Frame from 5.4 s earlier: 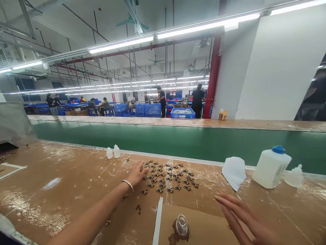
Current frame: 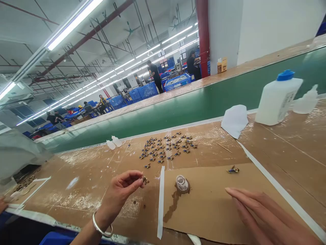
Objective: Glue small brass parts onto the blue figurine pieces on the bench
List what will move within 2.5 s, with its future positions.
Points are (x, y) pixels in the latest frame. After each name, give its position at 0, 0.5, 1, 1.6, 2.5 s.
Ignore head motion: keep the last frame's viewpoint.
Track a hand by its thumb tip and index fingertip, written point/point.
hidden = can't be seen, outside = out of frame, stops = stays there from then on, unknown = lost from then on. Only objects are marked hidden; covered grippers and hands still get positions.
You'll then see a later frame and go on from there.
small blue and gold figurine: (145, 180) (154, 174) (165, 176) (180, 173) (181, 175)
left hand: (143, 180)/(144, 177) (154, 177)/(153, 173) (164, 180)/(164, 176) (179, 175)/(180, 177) (180, 175)/(181, 176)

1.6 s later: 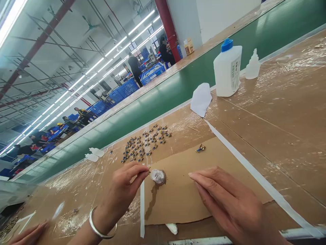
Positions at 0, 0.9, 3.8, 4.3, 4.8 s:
small blue and gold figurine: (149, 170) (152, 171) (107, 227) (118, 217) (120, 209)
left hand: (147, 173)/(150, 174) (150, 172)/(153, 172) (102, 238)/(102, 230) (116, 219)/(117, 221) (121, 210)/(119, 214)

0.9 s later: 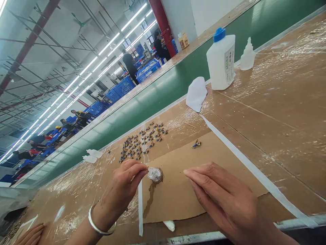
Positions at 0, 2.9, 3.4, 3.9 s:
small blue and gold figurine: (148, 169) (105, 228) (116, 217) (119, 210)
left hand: (146, 171)/(149, 171) (101, 239)/(100, 232) (114, 220)/(115, 221) (119, 211)/(117, 215)

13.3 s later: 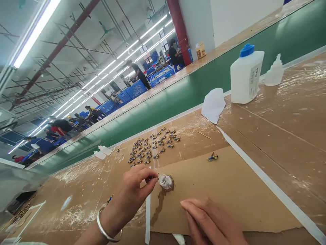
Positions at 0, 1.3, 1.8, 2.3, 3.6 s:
small blue and gold figurine: (157, 177) (138, 186) (125, 217) (127, 216) (129, 215)
left hand: (155, 179)/(158, 181) (137, 190)/(137, 189) (124, 216)/(123, 220) (126, 218)/(125, 220) (127, 218)/(126, 217)
right hand: (195, 210)/(185, 202) (202, 215)/(189, 203) unknown

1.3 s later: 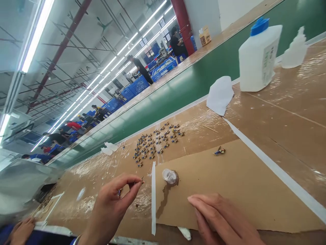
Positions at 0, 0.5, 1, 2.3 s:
small blue and gold figurine: (142, 182) (132, 209) (133, 208) (136, 207)
left hand: (140, 185)/(141, 185) (131, 209)/(130, 212) (132, 210)/(132, 212) (134, 211)/(133, 209)

